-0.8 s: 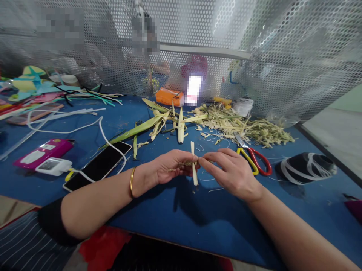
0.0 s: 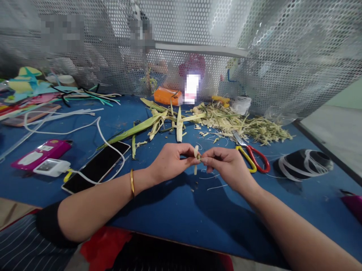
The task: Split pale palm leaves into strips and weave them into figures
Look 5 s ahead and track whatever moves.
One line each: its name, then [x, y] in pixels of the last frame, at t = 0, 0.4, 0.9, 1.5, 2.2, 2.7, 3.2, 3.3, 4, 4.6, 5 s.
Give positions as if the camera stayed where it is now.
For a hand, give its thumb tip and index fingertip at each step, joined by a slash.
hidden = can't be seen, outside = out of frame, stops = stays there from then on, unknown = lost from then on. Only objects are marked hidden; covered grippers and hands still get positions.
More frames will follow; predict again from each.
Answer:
woven palm leaf figure: [197, 157] [197, 156] [195, 157] [196, 157] [198, 160] [200, 164] [198, 165] [198, 166] [194, 158] stops
thin white thread piece: [217, 186] [217, 186] [217, 186] [217, 186] [217, 186] [217, 186] [217, 186] [217, 186] [217, 186] [217, 186] [227, 179]
left hand: [200, 161]/[199, 160] [203, 162]/[201, 153] [202, 160]/[201, 159] [201, 160]/[200, 161] [204, 164]/[203, 162] [205, 170]/[208, 164] [205, 167]/[207, 164] [205, 168]/[208, 166] [203, 158]/[203, 155] [202, 156]/[201, 154] [200, 156]/[200, 153]
right hand: [201, 159]/[203, 163] [202, 157]/[203, 161] [203, 157]/[203, 162] [204, 155]/[206, 164] [199, 153]/[211, 169] [199, 151]/[208, 167] [199, 152]/[202, 166] [197, 153]/[203, 168] [204, 154]/[207, 156] [221, 160]/[220, 162] [225, 171]/[221, 176]

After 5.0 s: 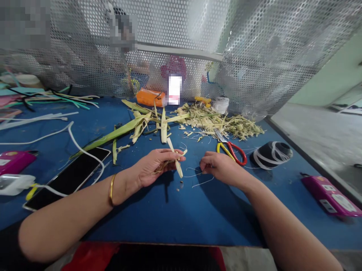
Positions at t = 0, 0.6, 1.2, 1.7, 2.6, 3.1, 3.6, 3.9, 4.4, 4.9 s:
woven palm leaf figure: [176, 157] [178, 159] [183, 163] [183, 165] [185, 167] [180, 158] [185, 171] [190, 173] [180, 156] [184, 167]
thin white thread piece: [207, 176] [208, 174] [194, 172] [192, 171] [200, 173] [185, 164] [190, 166] [192, 167] [184, 162] [188, 168]
left hand: [183, 156]/[183, 154] [186, 159]/[186, 157] [186, 161]/[191, 161] [191, 165]/[190, 164] [191, 168]/[188, 164] [186, 157]/[181, 154] [194, 174]/[186, 168] [196, 175]/[191, 170] [184, 158]/[180, 156] [190, 172]/[185, 170]
right hand: [209, 169]/[205, 173] [203, 160]/[206, 161] [191, 158]/[191, 164] [191, 161]/[190, 163] [191, 158]/[195, 161] [185, 162]/[190, 170] [193, 160]/[190, 166] [190, 165]/[195, 167] [188, 163]/[188, 170] [195, 164]/[189, 171]

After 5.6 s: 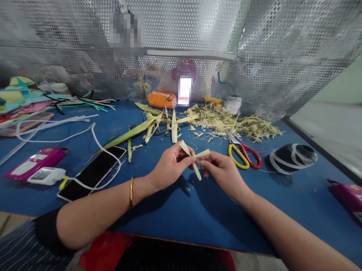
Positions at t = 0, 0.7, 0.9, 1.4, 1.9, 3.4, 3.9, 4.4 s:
woven palm leaf figure: [193, 158] [198, 176] [201, 174] [191, 154] [198, 174] [193, 173] [195, 177] [194, 191]
thin white thread piece: [197, 161] [202, 170] [203, 167] [195, 161] [202, 168] [197, 164] [198, 167] hidden
left hand: [197, 158]/[193, 155] [204, 181]/[199, 175] [207, 175]/[201, 170] [194, 155]/[189, 153] [203, 180]/[198, 174] [199, 164]/[195, 169] [195, 164]/[195, 162] [203, 182]/[195, 184]
right hand: [199, 161]/[200, 166] [208, 162]/[203, 169] [203, 161]/[204, 166] [201, 163]/[195, 167] [205, 163]/[204, 170] [206, 162]/[202, 169] [203, 165]/[201, 171] [204, 165]/[205, 172]

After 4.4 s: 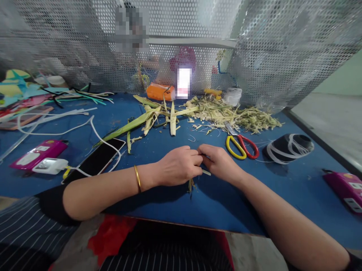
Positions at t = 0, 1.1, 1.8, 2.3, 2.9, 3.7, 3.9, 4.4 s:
woven palm leaf figure: [191, 179] [193, 166] [191, 168] [193, 170] stops
left hand: [199, 171]/[192, 173] [192, 155]/[188, 156] [192, 157]/[184, 162] [201, 156]/[191, 162] [194, 164]/[195, 164] [195, 161]/[194, 162] stops

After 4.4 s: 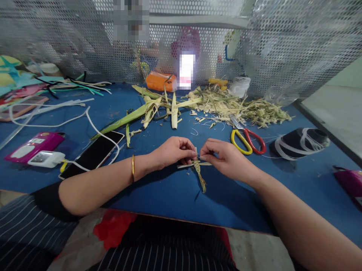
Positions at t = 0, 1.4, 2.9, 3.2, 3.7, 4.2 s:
left hand: [198, 155]/[196, 154] [189, 152]/[191, 154] [186, 154]/[187, 156] [192, 153]/[189, 153] [199, 148]/[193, 150] [197, 152]/[193, 153]
right hand: [204, 155]/[203, 160] [200, 151]/[194, 150] [205, 149]/[208, 152] [201, 145]/[206, 150] [200, 146]/[205, 151] [200, 149]/[203, 154]

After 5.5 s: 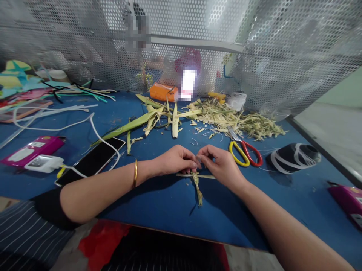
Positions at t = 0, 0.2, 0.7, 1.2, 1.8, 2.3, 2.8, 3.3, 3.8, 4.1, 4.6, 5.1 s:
woven palm leaf figure: [196, 178] [196, 178] [196, 174] [196, 169] [195, 170] [195, 171] [198, 171] [199, 166] [198, 168] [197, 162] [196, 164] [195, 168]
thin white thread piece: [199, 163] [199, 162] [197, 158] [196, 161] [195, 163] [199, 161] [202, 159] [205, 157] [202, 158] [201, 157] [199, 158] [198, 158]
left hand: [198, 166]/[198, 171] [201, 168]/[198, 172] [201, 162]/[198, 168] [198, 159]/[197, 159] [191, 160]/[197, 161] [193, 158]/[192, 160] [197, 158]/[194, 160] [191, 160]/[190, 165] [198, 155]/[191, 156] [196, 148]/[189, 152] [196, 151]/[191, 155] [199, 151]/[196, 153]
right hand: [200, 156]/[199, 160] [200, 155]/[199, 159] [199, 157]/[200, 161] [197, 160]/[202, 167] [197, 164]/[194, 159] [197, 161]/[194, 159] [197, 159]/[197, 162] [209, 154]/[212, 157] [207, 155]/[210, 159] [206, 150]/[210, 156] [203, 152]/[207, 157] [198, 160]/[204, 165]

